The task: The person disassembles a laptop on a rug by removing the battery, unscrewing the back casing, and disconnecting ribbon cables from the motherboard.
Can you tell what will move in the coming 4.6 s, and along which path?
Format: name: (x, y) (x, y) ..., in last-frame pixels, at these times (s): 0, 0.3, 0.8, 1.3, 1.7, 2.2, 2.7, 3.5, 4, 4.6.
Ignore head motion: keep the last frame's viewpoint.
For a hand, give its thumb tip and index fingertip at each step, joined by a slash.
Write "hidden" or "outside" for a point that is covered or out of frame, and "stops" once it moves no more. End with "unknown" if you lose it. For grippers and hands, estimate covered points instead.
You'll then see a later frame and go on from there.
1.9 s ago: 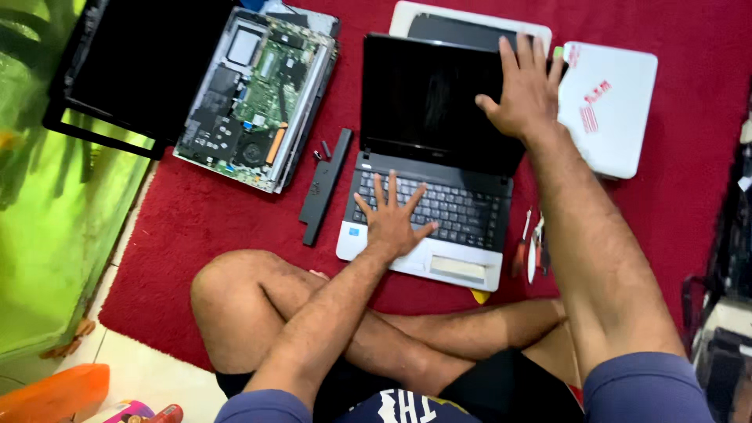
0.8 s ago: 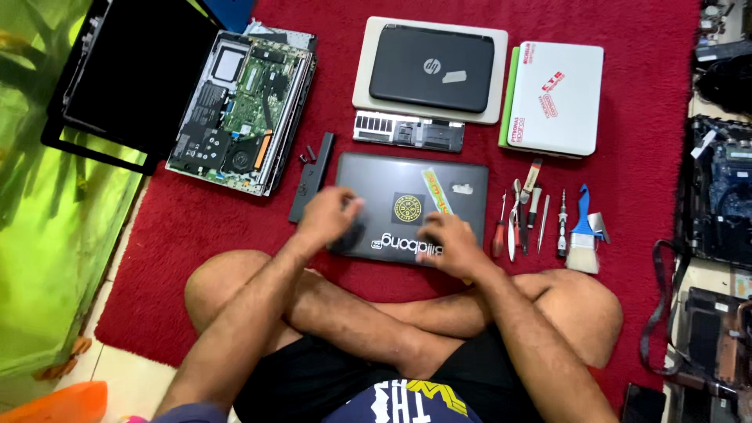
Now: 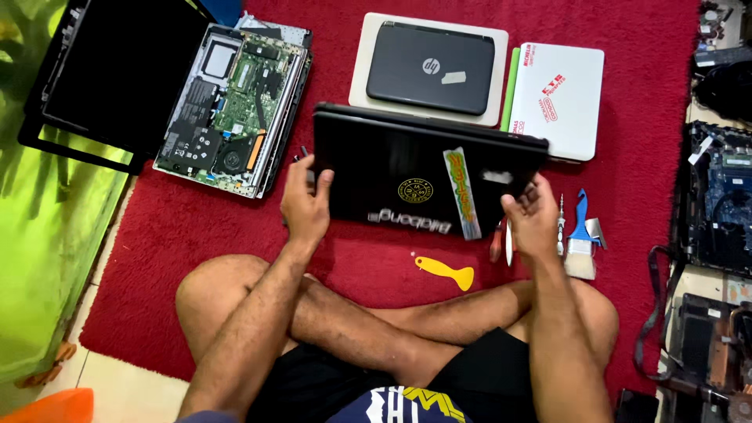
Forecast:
black laptop with stickers on lid: (425, 174) (410, 190) (414, 216) (409, 208) stops
red-handled screwdriver: (496, 241) (496, 241) (496, 241) (496, 241) (496, 241) (496, 241) (491, 225) (486, 226) (487, 226) (407, 229)
left hand: (329, 171)/(315, 157) (289, 165)/(311, 150) (346, 203)/(344, 195) (349, 197)/(340, 182) (345, 203)/(334, 183) (326, 171)/(319, 154) (290, 183)/(291, 178) (290, 201)/(291, 196) (293, 201)/(288, 200) (362, 220)/(366, 215)
right hand: (503, 195)/(522, 169) (496, 216)/(497, 197) (499, 240)/(494, 216) (469, 238)/(487, 209) (473, 235)/(483, 209) (502, 219)/(505, 217) (497, 210)/(507, 207) (491, 210)/(496, 205) (490, 210)/(494, 207) (421, 227)/(419, 218)

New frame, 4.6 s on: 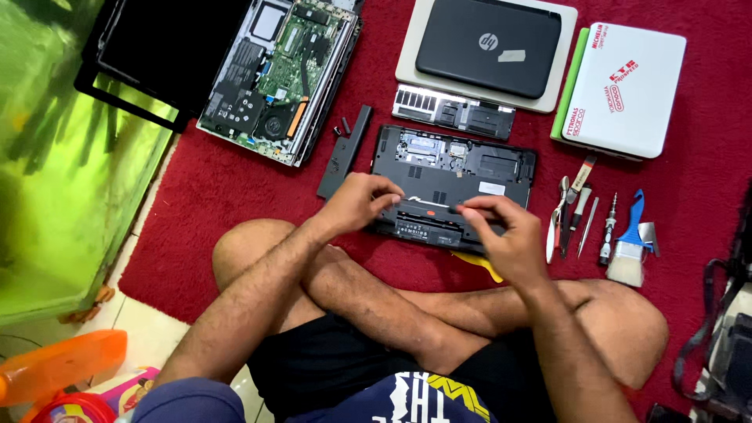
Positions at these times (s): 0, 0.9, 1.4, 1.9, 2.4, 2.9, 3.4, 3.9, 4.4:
red-handled screwdriver: (458, 209) (370, 200) (352, 211) (349, 216) hidden hidden hidden hidden hidden
left hand: (400, 199)/(404, 194) (361, 212)/(361, 207) (360, 216)/(369, 213) (352, 217)/(361, 215) (321, 173)/(325, 175) (322, 163)/(325, 170) (326, 169)/(323, 173) (336, 166)/(335, 175) (339, 189)/(340, 195)
right hand: (464, 211)/(463, 202) (379, 204)/(373, 198) (356, 205)/(356, 203) (367, 214)/(357, 213) (350, 208)/(355, 210) (344, 210)/(344, 203) (349, 208)/(339, 196) (375, 227)/(350, 199) (364, 209)/(359, 208)

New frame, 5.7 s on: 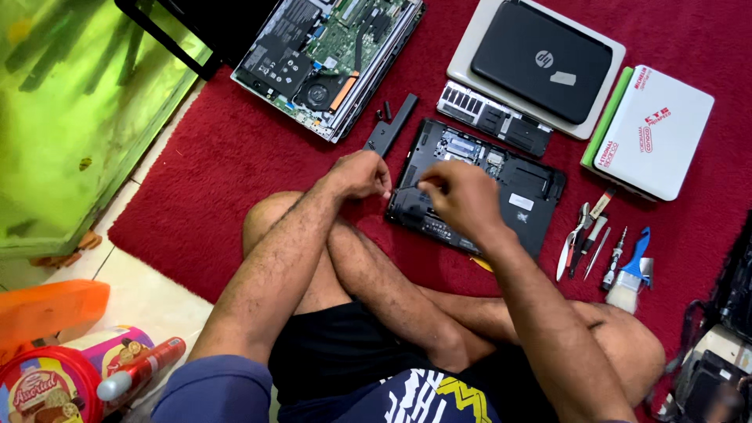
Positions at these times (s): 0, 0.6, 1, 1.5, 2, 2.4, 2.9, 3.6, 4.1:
red-handled screwdriver: (421, 187) (448, 188) (444, 195) (419, 204) hidden hidden hidden hidden hidden
left hand: (387, 195)/(389, 193) (406, 194)/(408, 195) (409, 199)/(412, 200) (394, 205)/(409, 208) (359, 150)/(363, 147) (366, 154)/(360, 149) (368, 157)/(358, 154) (384, 201)/(381, 198) (386, 201)/(382, 199)
right hand: (423, 186)/(420, 181) (453, 190)/(453, 182) (448, 196)/(447, 190) (430, 204)/(420, 204) (415, 204)/(414, 199) (423, 203)/(407, 185) (416, 203)/(408, 189) (434, 209)/(413, 183) (424, 206)/(419, 202)

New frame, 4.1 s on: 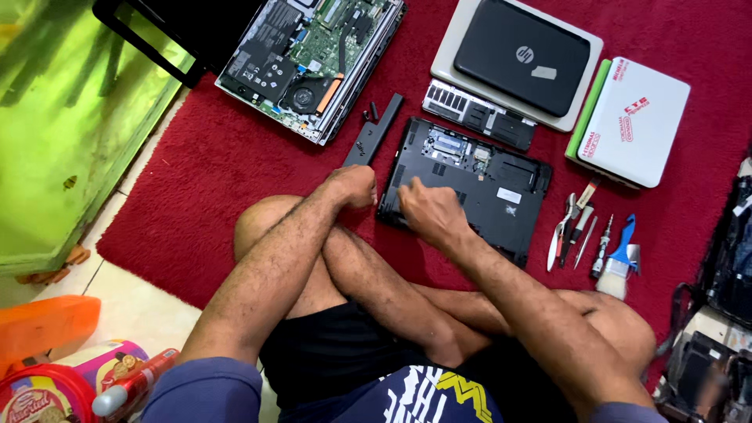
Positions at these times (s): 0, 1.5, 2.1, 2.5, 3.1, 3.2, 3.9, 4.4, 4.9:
red-handled screwdriver: hidden hidden hidden hidden (435, 192) (432, 192) (390, 200) hidden hidden
left hand: (377, 200)/(373, 198) (377, 199)/(371, 203) (379, 203)/(371, 203) (378, 200)/(374, 201) (393, 196)/(394, 194) (390, 197)/(392, 196) (376, 215)/(384, 213) (353, 217)/(364, 212) (352, 154)/(354, 151)
right hand: (414, 203)/(409, 199) (412, 229)/(392, 189) (415, 199)/(392, 182) (407, 205)/(403, 203) (439, 190)/(443, 186) (437, 191)/(439, 187) (395, 197)/(397, 200) (382, 202)/(376, 207) (389, 229)/(376, 206)

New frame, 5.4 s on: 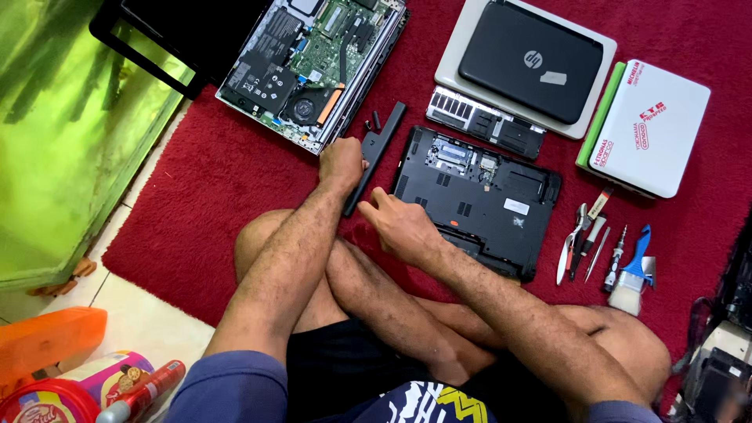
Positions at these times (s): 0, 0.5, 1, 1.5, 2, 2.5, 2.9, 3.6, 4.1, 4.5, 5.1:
left hand: (362, 162)/(355, 160) (362, 168)/(354, 167) (362, 145)/(357, 153) (382, 147)/(376, 153) (382, 155)/(381, 154) (381, 146)/(383, 151) stops
right hand: (383, 222)/(371, 216) (395, 220)/(382, 220) (390, 228)/(378, 218) (395, 231)/(369, 213) (397, 220)/(384, 212) (387, 218)/(383, 217) (391, 218)/(384, 215) (392, 218)/(382, 217) (386, 213)/(377, 213) (390, 217)/(380, 214) (396, 230)/(371, 210)

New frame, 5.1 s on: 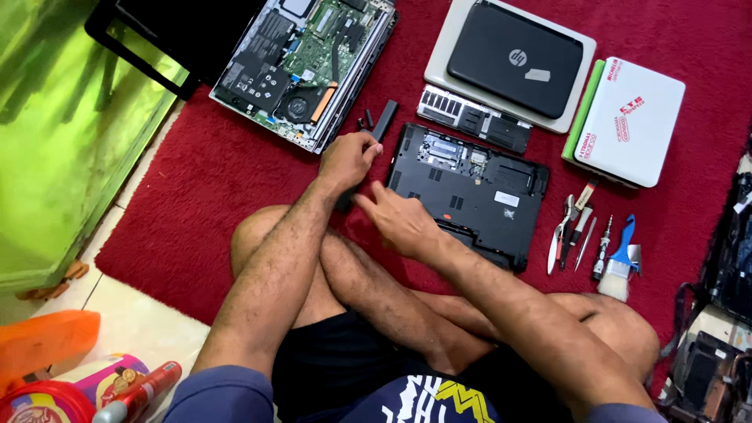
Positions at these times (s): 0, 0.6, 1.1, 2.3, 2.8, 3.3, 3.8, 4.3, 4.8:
red-handled screwdriver: hidden (376, 216) hidden (419, 197) (499, 202) (504, 233) hidden hidden hidden
left hand: (378, 147)/(380, 150) (385, 190)/(375, 209) (377, 186)/(377, 198) (389, 206)/(402, 212) (455, 214)/(467, 210) (465, 243)/(476, 239) (426, 160)/(432, 155) (341, 154)/(343, 146) (331, 157)/(330, 159)
right hand: (390, 224)/(366, 205) (393, 215)/(380, 206) (388, 213)/(377, 207) (428, 195)/(426, 202) (504, 204)/(504, 199) (518, 235)/(513, 241) (504, 240)/(489, 224) (494, 232)/(502, 232) (498, 236)/(503, 230)

